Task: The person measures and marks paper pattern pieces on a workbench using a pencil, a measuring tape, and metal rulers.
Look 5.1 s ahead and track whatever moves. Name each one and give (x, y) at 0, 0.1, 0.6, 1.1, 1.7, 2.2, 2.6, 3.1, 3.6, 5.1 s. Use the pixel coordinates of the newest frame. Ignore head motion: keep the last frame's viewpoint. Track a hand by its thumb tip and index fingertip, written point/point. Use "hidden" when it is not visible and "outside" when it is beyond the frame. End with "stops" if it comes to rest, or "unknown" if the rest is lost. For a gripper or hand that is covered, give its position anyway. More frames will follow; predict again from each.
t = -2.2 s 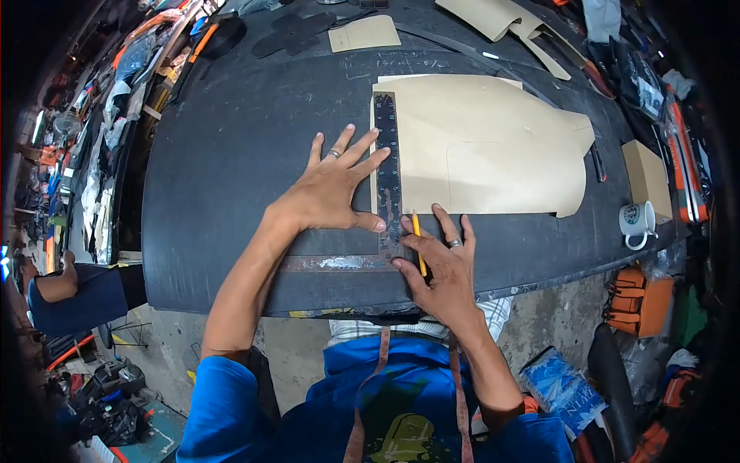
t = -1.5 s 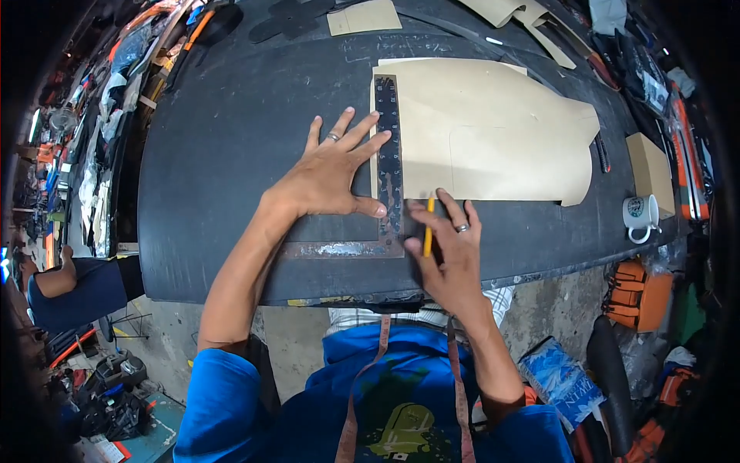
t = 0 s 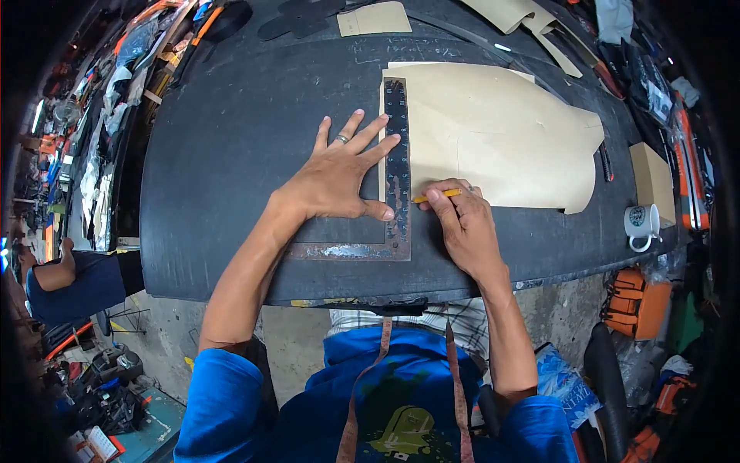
metal L-square ruler: (398, 191) (398, 191) (398, 190) (398, 189) (397, 187) (391, 213) (359, 215) (331, 182) (396, 181) (425, 199)
yellow pencil: (437, 196) (437, 197) (436, 195) (424, 84) (516, 110) (507, 58) (535, 113) (561, 197) (531, 241) (555, 275)
large tan paper pattern: (490, 138) (490, 138) (490, 138) (490, 138) (487, 138) (478, 143) (481, 180) (442, 183) (413, 174) (432, 208)
right hand: (430, 197)/(423, 203) (431, 195)/(424, 201) (428, 190)/(423, 201) (420, 84)/(416, 94) (494, 123)/(497, 101) (490, 115)/(498, 75) (521, 130)/(525, 117) (531, 211)/(545, 178) (489, 262)/(520, 221) (524, 273)/(544, 246)

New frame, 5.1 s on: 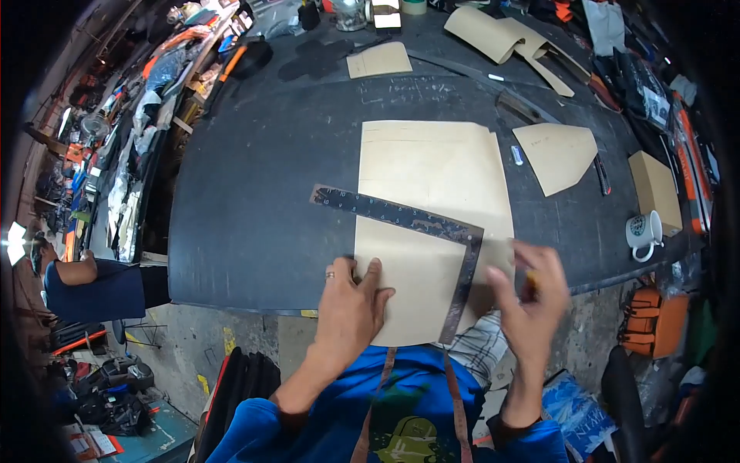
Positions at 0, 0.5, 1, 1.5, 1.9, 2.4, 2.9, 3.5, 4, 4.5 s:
metal L-square ruler: (419, 221) (417, 214) (414, 198) (411, 194) (411, 195) (409, 193) (413, 192) (419, 191) (419, 191) (409, 194)
yellow pencil: (532, 279) (492, 245) (488, 224) (488, 220) (488, 218) (485, 215) (485, 208) stops
left hand: (385, 289)/(378, 263) (353, 233)/(356, 215) (355, 213)/(358, 198) stops
right hand: (502, 279)/(520, 253) (474, 241)/(487, 223) (472, 218)/(482, 201) (473, 210)/(481, 193) (473, 210)/(480, 193) (471, 206)/(478, 188) (465, 209)/(467, 188) stops

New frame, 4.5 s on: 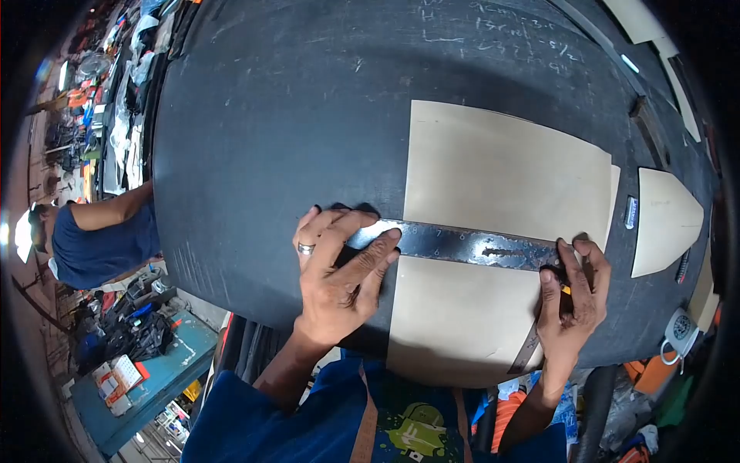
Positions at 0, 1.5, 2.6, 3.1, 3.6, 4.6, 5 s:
metal L-square ruler: (480, 248) (515, 276) (489, 270) (397, 241) (488, 266) (646, 205) (646, 205)
yellow pencil: (567, 289) (565, 276) (571, 241) (471, 210) (539, 243) (598, 272) (574, 269)
large tan paper pattern: (486, 226) (486, 226) (486, 226) (486, 226) (486, 226) (484, 223) (458, 207)
left hand: (390, 258)/(398, 235) (482, 319)/(485, 275) (504, 307)/(495, 259) (501, 307)/(490, 259) (479, 331)/(488, 298) outside unknown
right hand: (545, 273)/(558, 242) (551, 275)/(562, 251) (572, 240)/(563, 231) (464, 213)/(473, 205) (512, 274)/(522, 243) (547, 300)/(579, 266) (514, 289)/(556, 253)

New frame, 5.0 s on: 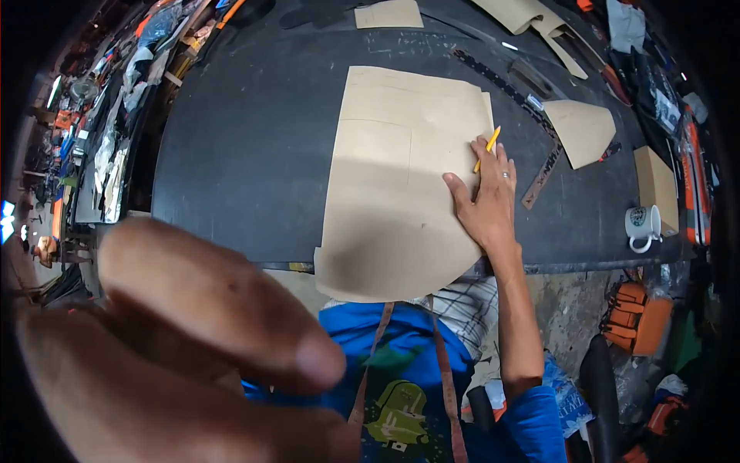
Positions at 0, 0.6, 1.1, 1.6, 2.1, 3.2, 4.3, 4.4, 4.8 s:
yellow pencil: (488, 148) (478, 146) (476, 146) (478, 146) (480, 142) (410, 127) (438, 150) stops
large tan paper pattern: (405, 183) (395, 169) (401, 176) stops
left hand: outside/(320, 419) (324, 415)/(320, 373) (384, 164)/(380, 147) (392, 166)/(389, 140) (395, 165)/(390, 136) (383, 159)/(374, 130) stops
right hand: (451, 178)/(471, 145) (440, 174)/(464, 142) (441, 175)/(464, 145) (443, 177)/(463, 147) (453, 172)/(465, 143) (404, 159)/(401, 138) (420, 177)/(423, 156) stops

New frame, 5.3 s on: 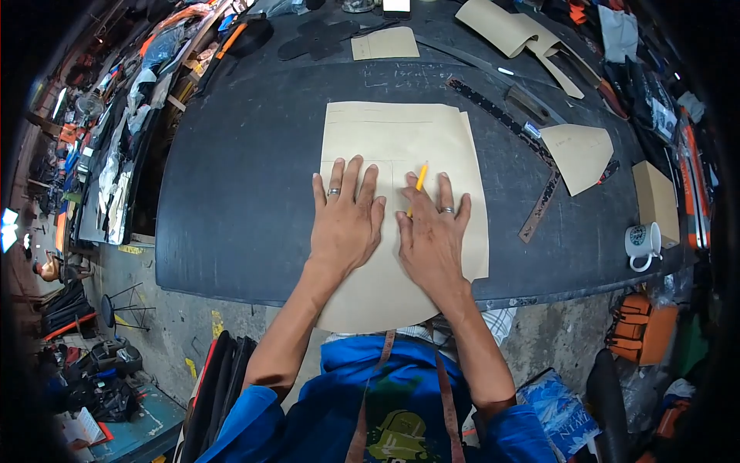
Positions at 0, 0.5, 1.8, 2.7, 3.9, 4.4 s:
yellow pencil: (419, 186) (387, 174) (430, 201) (439, 204) hidden hidden
left hand: (379, 201)/(372, 170) (376, 200)/(369, 170) (374, 200)/(367, 170) (377, 199)/(371, 168) (377, 53)/(349, 45) (383, 55)/(348, 48)
right hand: (402, 214)/(404, 191) (375, 202)/(376, 178) (409, 227)/(417, 197) (415, 225)/(419, 204) (554, 361)/(553, 357) (513, 383)/(513, 380)

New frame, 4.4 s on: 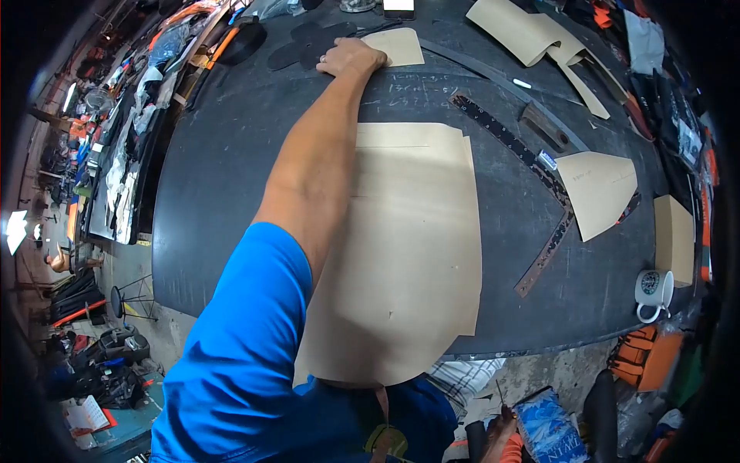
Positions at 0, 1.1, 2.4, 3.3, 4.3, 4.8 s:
yellow pencil: hidden hidden (546, 341) (459, 337) (486, 318) (450, 288)
large tan paper pattern: (395, 249) (395, 249) (401, 247) (377, 254) stops
small rounded paper pattern: (395, 47) (398, 49) (421, 91) stops
pink measuring tape: hidden hidden (484, 398) (422, 316) (455, 287) (411, 256)
left hand: (382, 62)/(343, 54) (373, 58)/(364, 58) (336, 217)/(333, 189) (339, 241)/(344, 218) (351, 255)/(364, 232) (370, 275)/(385, 248)
right hand: (502, 411)/(503, 407) (464, 418)/(465, 418) (533, 325)/(534, 313) (443, 327)/(441, 321) (466, 309)/(466, 304) (430, 280)/(427, 275)

